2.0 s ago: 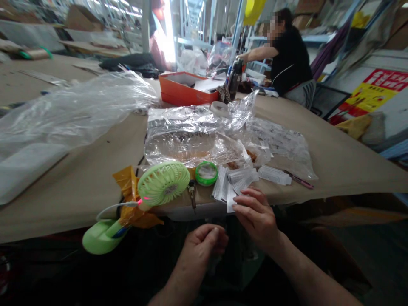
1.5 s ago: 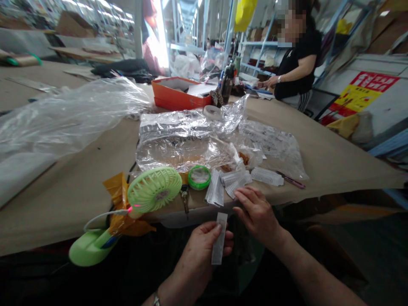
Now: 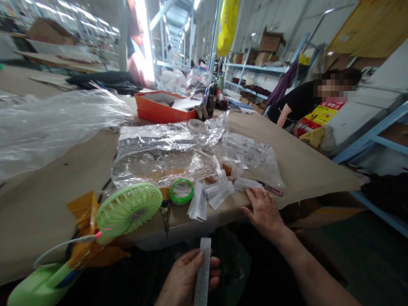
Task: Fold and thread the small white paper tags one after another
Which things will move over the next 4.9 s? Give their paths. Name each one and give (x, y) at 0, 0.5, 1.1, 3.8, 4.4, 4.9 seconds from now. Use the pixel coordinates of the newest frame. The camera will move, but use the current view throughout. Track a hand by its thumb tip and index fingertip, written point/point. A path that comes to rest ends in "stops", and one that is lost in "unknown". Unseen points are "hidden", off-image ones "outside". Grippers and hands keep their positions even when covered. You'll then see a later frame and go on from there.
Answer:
white paper tag: hidden (244, 200) (195, 277) (186, 299) outside (168, 266)
left hand: (210, 250)/(206, 253) (209, 253)/(206, 256) (203, 251)/(206, 252) (201, 273)/(201, 284) (184, 276)/(187, 301) (165, 258)/(172, 260)
right hand: (240, 206)/(246, 188) (249, 207)/(246, 199) (198, 272)/(189, 277) (192, 287)/(185, 257) (177, 271)/(181, 278) (172, 253)/(173, 260)

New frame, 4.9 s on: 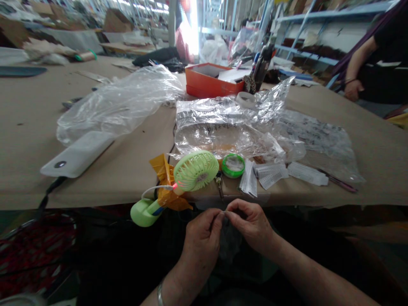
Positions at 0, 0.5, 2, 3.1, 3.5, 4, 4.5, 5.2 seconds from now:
white paper tag: hidden hidden (254, 178) (251, 226) (252, 228) (263, 208) hidden hidden
white paper tag: hidden hidden hidden (273, 176) (277, 182) (263, 235) (257, 229) (251, 238)
left hand: (221, 216)/(226, 219) (219, 210)/(225, 213) (224, 224)/(227, 222) (257, 213)/(258, 216) (258, 215)/(259, 215) (270, 215)/(268, 218) (266, 222)/(259, 222) (258, 224)/(256, 224)
right hand: (228, 214)/(227, 219) (228, 207)/(227, 212) (257, 179)/(252, 178) (271, 200)/(269, 183) (283, 195)/(276, 192) (268, 241)/(260, 240) (294, 194)/(303, 173) (316, 193)/(309, 191)

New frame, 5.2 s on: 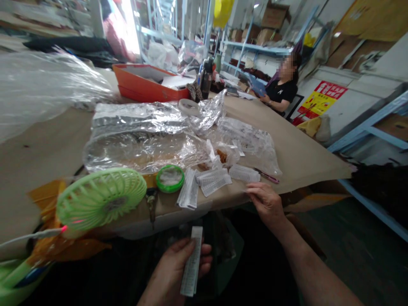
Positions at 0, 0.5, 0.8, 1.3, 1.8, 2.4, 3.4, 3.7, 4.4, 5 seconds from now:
white paper tag: (250, 187) (182, 273) (179, 275) (179, 270) (181, 283) (178, 291) (167, 260) (157, 253) (155, 244) (157, 247)
left hand: (202, 240)/(201, 240) (194, 243)/(196, 241) (187, 244)/(190, 244) (183, 246)/(189, 251) (191, 256)/(197, 269) (190, 265)/(195, 276) (177, 261)/(183, 268) (156, 246)/(161, 247) (149, 238)/(158, 240) (149, 245)/(157, 248)
right hand: (250, 193)/(245, 192) (192, 257)/(185, 266) (189, 260)/(182, 269) (195, 243)/(194, 238) (188, 264)/(178, 244) (188, 266)/(180, 243) (172, 247)/(178, 254) (163, 241)/(165, 247) (162, 231)/(162, 237) (172, 245)/(169, 240)

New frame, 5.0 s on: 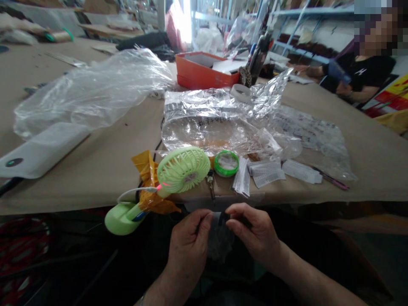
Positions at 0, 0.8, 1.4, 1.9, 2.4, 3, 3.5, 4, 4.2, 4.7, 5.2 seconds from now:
white paper tag: hidden (253, 199) (244, 230) (253, 249) hidden hidden hidden hidden hidden hidden hidden
white paper tag: hidden hidden (266, 180) (254, 221) (254, 232) (245, 239) (242, 242) (247, 241) (244, 264) hidden hidden
white paper tag: hidden hidden hidden hidden hidden hidden (297, 183) (279, 198) (240, 243) (236, 245) (234, 246)
left hand: (210, 217)/(215, 221) (247, 218)/(251, 222) (252, 216)/(249, 217) (265, 217)/(262, 213) (264, 217)/(260, 219) (255, 225)/(250, 227) (251, 225)/(247, 228) (254, 224)/(254, 229) (253, 221)/(254, 226) (248, 225)/(250, 226) (242, 222)/(246, 226)
right hand: (230, 223)/(228, 217) (261, 215)/(256, 214) (267, 195)/(262, 182) (262, 234)/(254, 233) (258, 245)/(250, 241) (300, 193)/(297, 183) (309, 188)/(302, 188) (288, 207)/(285, 206) (251, 236)/(246, 237) (246, 233)/(238, 238) (245, 238)/(235, 240)

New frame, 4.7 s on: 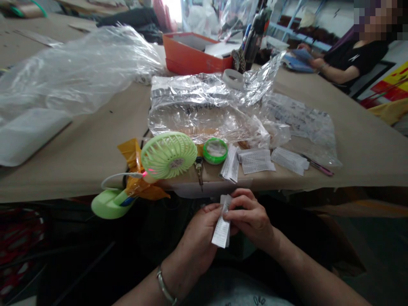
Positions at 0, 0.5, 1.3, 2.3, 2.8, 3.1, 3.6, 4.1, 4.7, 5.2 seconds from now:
white paper tag: (222, 226) (220, 227) (222, 235) (215, 239) (209, 237) (206, 236) (203, 206) (201, 201) (202, 203) hidden
left hand: (234, 208)/(236, 209) (228, 206)/(232, 209) (231, 219)/(237, 229) (228, 224)/(230, 231) (219, 220)/(224, 228) (215, 220)/(221, 231) (201, 201)/(206, 202) (198, 196)/(204, 200) (198, 199)/(203, 205) (207, 212)/(210, 208)
right hand: (232, 215)/(223, 220) (231, 220)/(221, 222) (228, 223)/(219, 206) (220, 226)/(212, 207) (219, 210)/(218, 209) (212, 210)/(216, 215) (206, 199)/(208, 202) (206, 194)/(207, 199) (206, 199)/(205, 198) (238, 186)/(233, 173)

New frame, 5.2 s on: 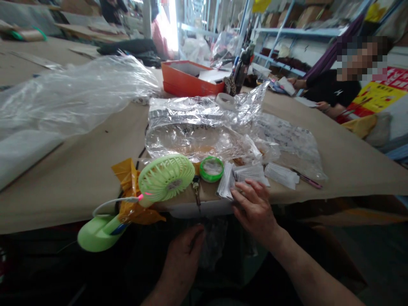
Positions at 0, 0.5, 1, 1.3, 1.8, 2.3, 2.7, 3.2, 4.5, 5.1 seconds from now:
white paper tag: (229, 185) (234, 210) (228, 237) (228, 236) (239, 213) hidden hidden hidden hidden hidden
white paper tag: hidden hidden hidden (254, 185) (235, 243) (231, 243) (231, 246) (228, 253) (231, 269) hidden
white paper tag: hidden hidden hidden hidden hidden hidden hidden (290, 181) (222, 259) (224, 255)
left hand: (206, 234)/(208, 230) (228, 217)/(236, 223) (234, 219)/(236, 224) (235, 221)/(236, 226) (242, 222)/(244, 226) (241, 226)/(238, 227) (241, 230)/(239, 233) (238, 232)/(237, 236) (229, 233)/(235, 232) (229, 234)/(236, 244)
right hand: (236, 204)/(231, 191) (244, 227)/(237, 228) (246, 200)/(246, 185) (255, 196)/(249, 194) (243, 249)/(237, 254) (271, 204)/(272, 185) (280, 194)/(279, 186) (297, 188)/(292, 186) (229, 245)/(225, 250) (229, 236)/(218, 219)

